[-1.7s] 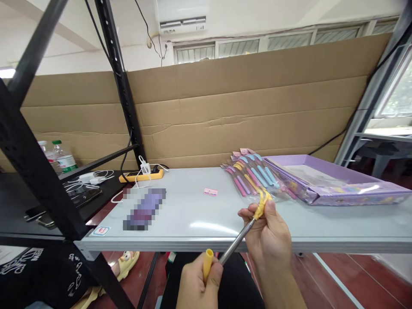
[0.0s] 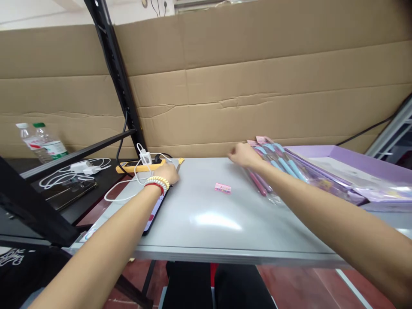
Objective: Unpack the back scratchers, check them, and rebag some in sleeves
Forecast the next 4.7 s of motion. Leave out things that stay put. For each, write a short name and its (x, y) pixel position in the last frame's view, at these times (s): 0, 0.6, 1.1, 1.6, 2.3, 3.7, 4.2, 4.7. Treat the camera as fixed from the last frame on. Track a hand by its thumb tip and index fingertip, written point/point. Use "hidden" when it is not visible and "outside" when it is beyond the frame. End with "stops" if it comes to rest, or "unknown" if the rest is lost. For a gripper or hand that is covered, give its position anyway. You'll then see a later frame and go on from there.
blue back scratcher with metal shaft: hidden hidden hidden hidden (279, 157) (212, 161) (241, 164) (247, 160)
blue handle grip: hidden hidden hidden hidden hidden (219, 180) (226, 184) (227, 169)
clear plastic sleeve: hidden hidden hidden hidden (279, 157) (212, 164) (239, 167) (251, 159)
pink label card: hidden hidden hidden hidden (266, 144) (202, 141) (265, 136) (293, 145)
left hand: (175, 177)/(172, 174) (205, 180)/(199, 178) (209, 180)/(208, 181) (207, 181)/(207, 182) (207, 182)/(207, 181) (220, 168)/(219, 161) (226, 178)/(230, 175) (218, 180)/(217, 176)
right hand: (230, 156)/(230, 158) (266, 169)/(273, 166) (273, 167)/(276, 169) (271, 170)/(274, 171) (274, 168)/(277, 171) (215, 170)/(212, 171) (236, 157)/(239, 164) (244, 153)/(248, 160)

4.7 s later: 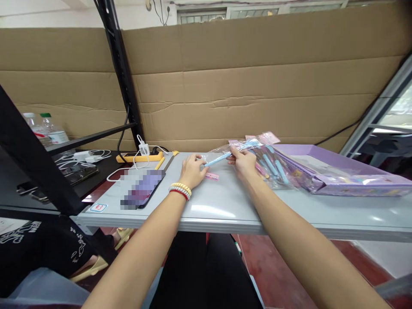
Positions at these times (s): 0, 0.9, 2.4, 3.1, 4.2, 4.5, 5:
blue back scratcher with metal shaft: (233, 152) (224, 156) (208, 164) (205, 169) stops
blue handle grip: (216, 160) (208, 163) (202, 168) (192, 177) stops
clear plastic sleeve: (236, 151) (241, 149) (256, 208) (249, 267) (222, 278) (205, 288) (196, 301)
pink label card: (268, 138) (269, 139) (227, 154) (201, 188) (227, 238) (222, 249) (217, 245)
left hand: (208, 168)/(207, 166) (207, 166)/(204, 171) (198, 167)/(195, 168) (210, 193)/(191, 172) (229, 244)/(216, 201) (216, 256)/(219, 216) (213, 253)/(209, 208)
right hand: (230, 145)/(234, 152) (245, 145)/(245, 146) (250, 203)/(239, 180) (229, 246)/(220, 224) (229, 239)/(223, 239) (232, 246)/(232, 246) (224, 271)/(219, 270)

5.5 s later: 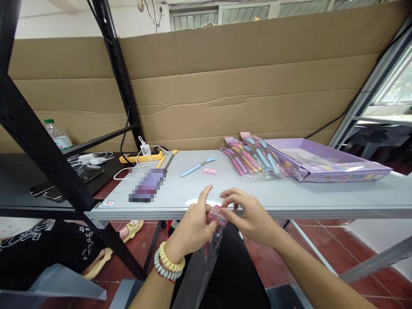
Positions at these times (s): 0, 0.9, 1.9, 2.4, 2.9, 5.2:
blue back scratcher with metal shaft: (202, 164) (202, 164) (202, 164) (202, 164) (202, 163) (237, 196)
blue handle grip: (191, 171) (191, 171) (191, 171) (191, 171) (190, 170) (188, 210)
clear plastic sleeve: (205, 262) (204, 262) (326, 141) (319, 150) (314, 159) (314, 159)
pink label card: (218, 215) (211, 167) (211, 171) stops
left hand: (216, 219)/(214, 185) (207, 209)/(204, 192) (203, 169)/(192, 159) (199, 174)/(192, 167) (194, 165)/(192, 163) (194, 209)/(183, 213)
right hand: (224, 209)/(223, 212) (212, 162)/(211, 164) (327, 122)/(330, 117) unknown

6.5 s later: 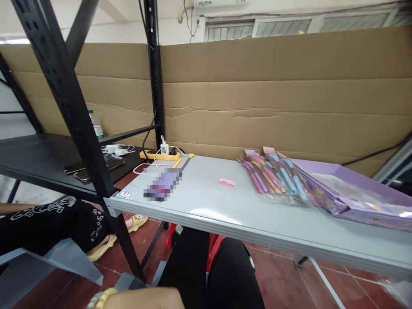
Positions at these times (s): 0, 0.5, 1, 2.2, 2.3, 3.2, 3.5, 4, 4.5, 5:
blue back scratcher with metal shaft: hidden (210, 158) (192, 161) stops
blue handle grip: hidden (184, 155) hidden (181, 163) stops
pink back scratcher with metal shaft: hidden hidden hidden hidden hidden (272, 166) (291, 139) (219, 155) (207, 157) (208, 156)
pink handle grip: hidden hidden hidden hidden hidden hidden (295, 154) (230, 165) (222, 164) (225, 164)
clear plastic sleeve: hidden hidden hidden hidden hidden (272, 166) (290, 139) (217, 155) (212, 159) (210, 157)
purple label card: hidden hidden hidden hidden hidden hidden (285, 116) (198, 140) (184, 145) (185, 143)

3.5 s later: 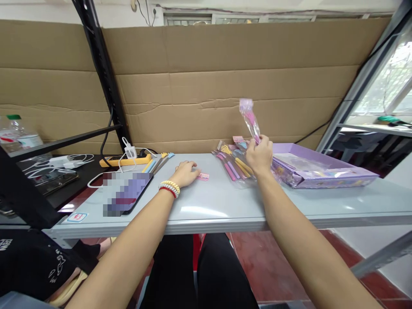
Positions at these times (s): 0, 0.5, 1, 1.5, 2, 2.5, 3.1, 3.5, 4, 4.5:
pink back scratcher with metal shaft: (253, 127) (188, 152) (176, 156) (177, 154) (193, 157) (228, 171) (223, 173) stops
pink handle grip: (258, 141) (200, 161) (192, 161) (195, 160) (209, 163) (241, 185) (236, 184) (230, 184) stops
clear plastic sleeve: (253, 127) (188, 152) (183, 157) (182, 155) (181, 155) (172, 169) (206, 278) (193, 297) (207, 239) (194, 280)
purple label card: (246, 106) (165, 138) (149, 145) (149, 143) (144, 147) (168, 164) (208, 193) (216, 226) (215, 211) (208, 209)
left hand: (199, 170)/(197, 167) (196, 154)/(195, 157) (180, 151)/(178, 154) (183, 151)/(180, 153) (177, 147)/(174, 150) (167, 159)/(165, 155) (220, 246)/(229, 228) (209, 267)/(229, 269) (216, 217)/(208, 190) (204, 205)/(198, 202)
right hand: (253, 141)/(257, 137) (202, 167)/(199, 156) (212, 168)/(212, 157) (207, 165)/(208, 164) (218, 168)/(221, 169) (246, 189)/(248, 197) (215, 179)/(216, 165) (211, 218)/(207, 198) (207, 194)/(204, 194) (203, 226)/(211, 203)

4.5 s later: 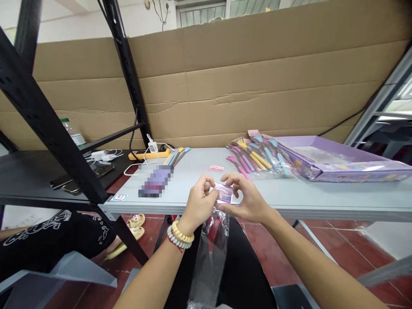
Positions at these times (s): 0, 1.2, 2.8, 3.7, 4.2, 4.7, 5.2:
pink back scratcher with metal shaft: (237, 165) (237, 165) (237, 165) (268, 197) (212, 163) (193, 151) hidden
pink handle grip: (243, 173) (243, 173) (243, 173) (239, 221) (179, 204) hidden hidden
clear plastic sleeve: (211, 249) (206, 246) (333, 158) (333, 158) hidden hidden hidden
purple label card: (223, 193) (223, 158) (216, 167) (216, 167) (216, 167) hidden hidden
left hand: (220, 190)/(215, 187) (211, 195)/(206, 179) (210, 163)/(209, 164) (256, 239)/(239, 238) (188, 203)/(187, 207) (176, 152)/(173, 153) (189, 159)/(186, 156)
right hand: (219, 205)/(226, 188) (223, 154)/(227, 158) (239, 155)/(247, 159) (252, 184)/(269, 197) unknown

